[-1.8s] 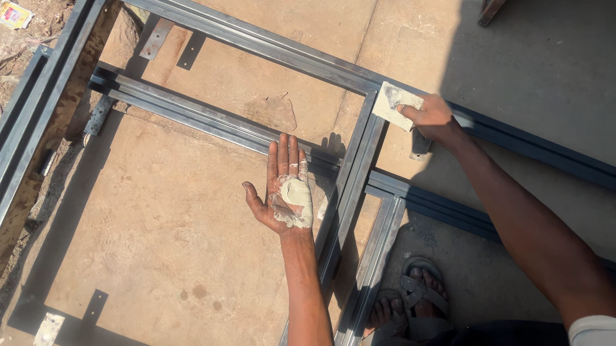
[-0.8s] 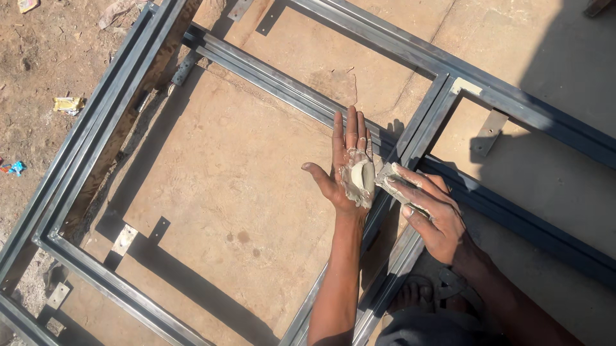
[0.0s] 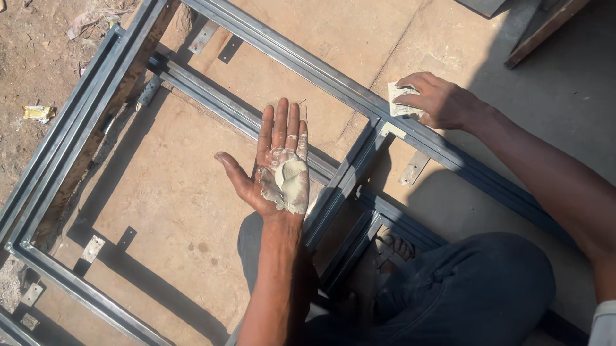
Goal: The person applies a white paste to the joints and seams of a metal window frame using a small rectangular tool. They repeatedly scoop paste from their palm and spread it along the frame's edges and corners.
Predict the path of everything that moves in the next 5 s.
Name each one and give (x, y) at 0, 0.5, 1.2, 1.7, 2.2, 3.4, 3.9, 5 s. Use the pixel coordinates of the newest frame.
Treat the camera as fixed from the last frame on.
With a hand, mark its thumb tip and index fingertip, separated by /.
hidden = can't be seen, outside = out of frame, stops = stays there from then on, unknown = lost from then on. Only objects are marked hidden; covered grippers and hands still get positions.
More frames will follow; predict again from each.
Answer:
small rectangular putty scraper: (406, 99) (370, 102) (376, 95) (379, 105) (374, 102) (382, 133) (383, 133) (391, 129)
lump of off-white putty: (293, 182) (273, 244) (265, 270) (262, 278) (263, 287) (252, 301) (246, 316) (242, 306)
left hand: (214, 159)/(270, 110) (212, 219)/(239, 191) (200, 250)/(219, 215) (193, 269)/(215, 223) (199, 280)/(210, 229) (173, 295)/(211, 230) (190, 298)/(195, 247) (204, 301)/(188, 244)
right hand: (419, 120)/(397, 105) (388, 103)/(369, 106) (395, 104)/(377, 103) (396, 115)/(381, 114) (393, 112)/(377, 110) (386, 151)/(381, 135) (387, 149)/(380, 133) (392, 146)/(385, 129)

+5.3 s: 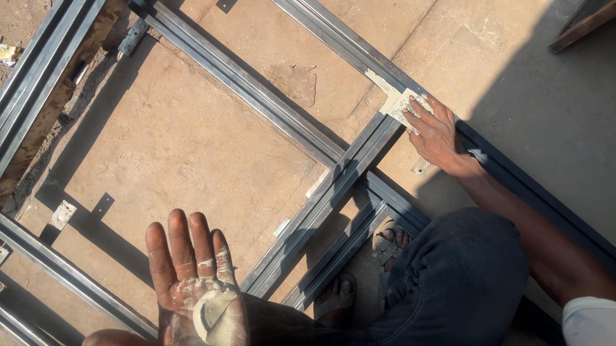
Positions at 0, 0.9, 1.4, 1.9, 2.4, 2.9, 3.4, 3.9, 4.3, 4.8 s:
small rectangular putty scraper: (410, 110) (413, 105) (404, 94) (401, 104) (357, 161) (385, 50) (418, 89) (367, 71) (363, 82) (382, 85)
lump of off-white putty: (218, 316) (217, 326) (225, 312) (226, 310) (335, 179) (301, 182) (306, 180) (291, 185) (292, 188) (296, 183)
left hand: (166, 307)/(153, 234) (160, 323)/(149, 243) (154, 302)/(163, 230) (150, 295)/(164, 226) (264, 175)/(302, 126) (239, 191)/(263, 137) (248, 183)/(273, 134) (227, 198)/(247, 138) (230, 200)/(249, 143) (235, 191)/(256, 136)
right hand: (408, 130)/(402, 110) (408, 124)/(402, 103) (407, 120)/(401, 99) (405, 127)/(399, 107) (378, 190)/(363, 166) (389, 52)/(388, 38) (416, 91)/(416, 82) (370, 71)/(367, 59) (366, 78)/(364, 76) (377, 83)/(370, 75)

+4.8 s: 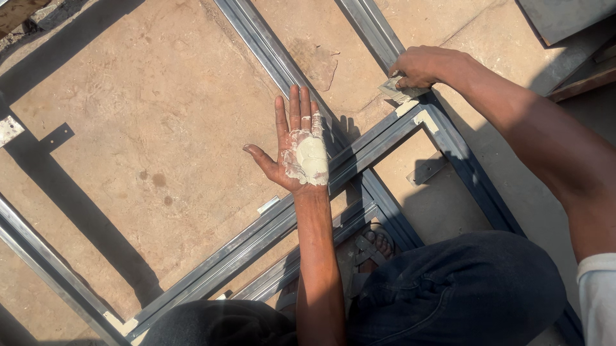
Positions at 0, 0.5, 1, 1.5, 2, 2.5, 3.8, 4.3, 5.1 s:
small rectangular putty scraper: (402, 89) (354, 163) (412, 103) (397, 172) (412, 130) (466, 113) hidden outside outside
lump of off-white putty: (311, 157) (329, 155) (306, 159) (376, 176) (395, 116) (393, 60) hidden hidden hidden
left hand: (245, 148)/(280, 97) (270, 145)/(298, 116) (248, 152)/(276, 111) (378, 132)/(385, 116) (328, 101)/(377, 68) outside unknown
right hand: (399, 86)/(394, 76) (376, 171)/(363, 157) (421, 111)/(413, 96) (416, 172)/(391, 160) (420, 155)/(407, 123) (438, 133)/(434, 110) unknown

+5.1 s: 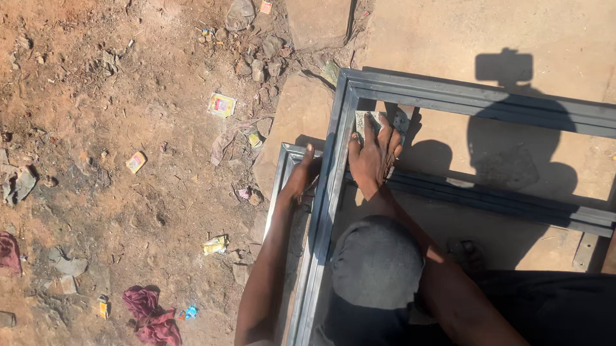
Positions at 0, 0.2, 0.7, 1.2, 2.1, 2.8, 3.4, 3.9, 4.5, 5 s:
small rectangular putty scraper: (371, 127) (370, 120) (364, 117) (356, 110) (358, 107) (362, 108) (365, 114) (360, 123) (362, 106) (329, 165)
lump of off-white putty: hidden hidden hidden hidden hidden hidden (286, 184) (280, 182) (279, 184) (272, 162)
left hand: (306, 149)/(324, 161) (303, 151)/(318, 162) (297, 150)/(318, 162) (285, 152)/(316, 161) (279, 153)/(314, 162) (276, 151)/(312, 160) (263, 149)/(303, 154) (253, 151)/(295, 150) (249, 151)/(291, 149) (228, 153)/(261, 123)
right hand: (354, 141)/(366, 121) (353, 130)/(368, 112) (344, 128)/(361, 111) (338, 119)/(355, 102) (339, 124)/(357, 102) (343, 124)/(361, 104) (348, 125)/(365, 104) (341, 133)/(359, 111) (342, 122)/(361, 102) (334, 169)/(329, 148)

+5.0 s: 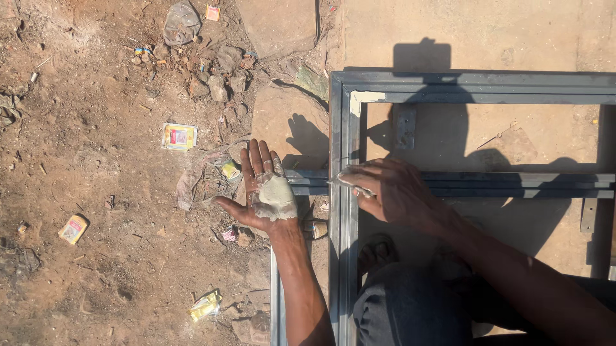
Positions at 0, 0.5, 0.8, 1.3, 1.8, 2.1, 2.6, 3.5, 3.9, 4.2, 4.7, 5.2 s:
small rectangular putty scraper: (352, 185) (397, 96) (368, 87) (378, 113) (336, 184) (379, 157) (360, 188) (337, 204) (357, 77) (347, 77) (358, 75) (352, 85)
lump of off-white putty: (276, 195) (280, 210) (282, 211) (283, 208) (304, 200) (275, 200) (308, 220) (292, 198) hidden hidden hidden hidden
left hand: (218, 199)/(248, 148) (221, 210)/(247, 162) (219, 210)/(248, 161) (217, 208)/(261, 143) (240, 200)/(266, 155) (218, 205)/(237, 156) (274, 208)/(304, 161) (227, 204)/(255, 135) (313, 176)/(321, 164) (311, 175)/(319, 165) (314, 174)/(318, 164) (322, 174)/(323, 166)
right hand: (360, 190)/(349, 165) (408, 95)/(400, 92) (381, 92)/(375, 88) (377, 124)/(382, 124) (354, 196)/(345, 178) (376, 164)/(375, 144) (379, 184)/(361, 185) (365, 208)/(338, 192) (375, 95)/(353, 83) (370, 95)/(346, 83) (374, 94)/(349, 82) (342, 107)/(349, 80)

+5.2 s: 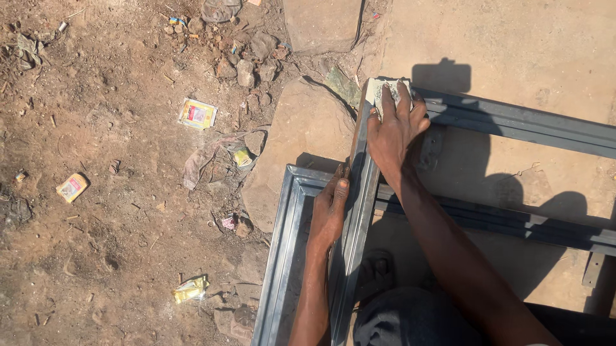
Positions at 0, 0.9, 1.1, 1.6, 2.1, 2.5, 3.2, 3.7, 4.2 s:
small rectangular putty scraper: (389, 97) (386, 100) (385, 93) (382, 101) (399, 138) (403, 85) (381, 61) (339, 222) (338, 222)
lump of off-white putty: hidden hidden hidden hidden (283, 196) (290, 212) (289, 214) (278, 216) hidden
left hand: (345, 181)/(343, 172) (323, 177)/(330, 169) (306, 177)/(319, 166) (285, 178)/(305, 161) (226, 189)/(259, 145) (233, 201)/(263, 161) (233, 204)/(262, 163) (228, 203)/(255, 159) (293, 175)/(311, 145)
right hand: (374, 117)/(387, 91) (363, 120)/(381, 91) (365, 119)/(383, 92) (357, 121)/(375, 93) (398, 154)/(396, 134) (414, 83)/(415, 83) (381, 61)/(403, 68) (354, 230)/(342, 208) (348, 208)/(323, 211)

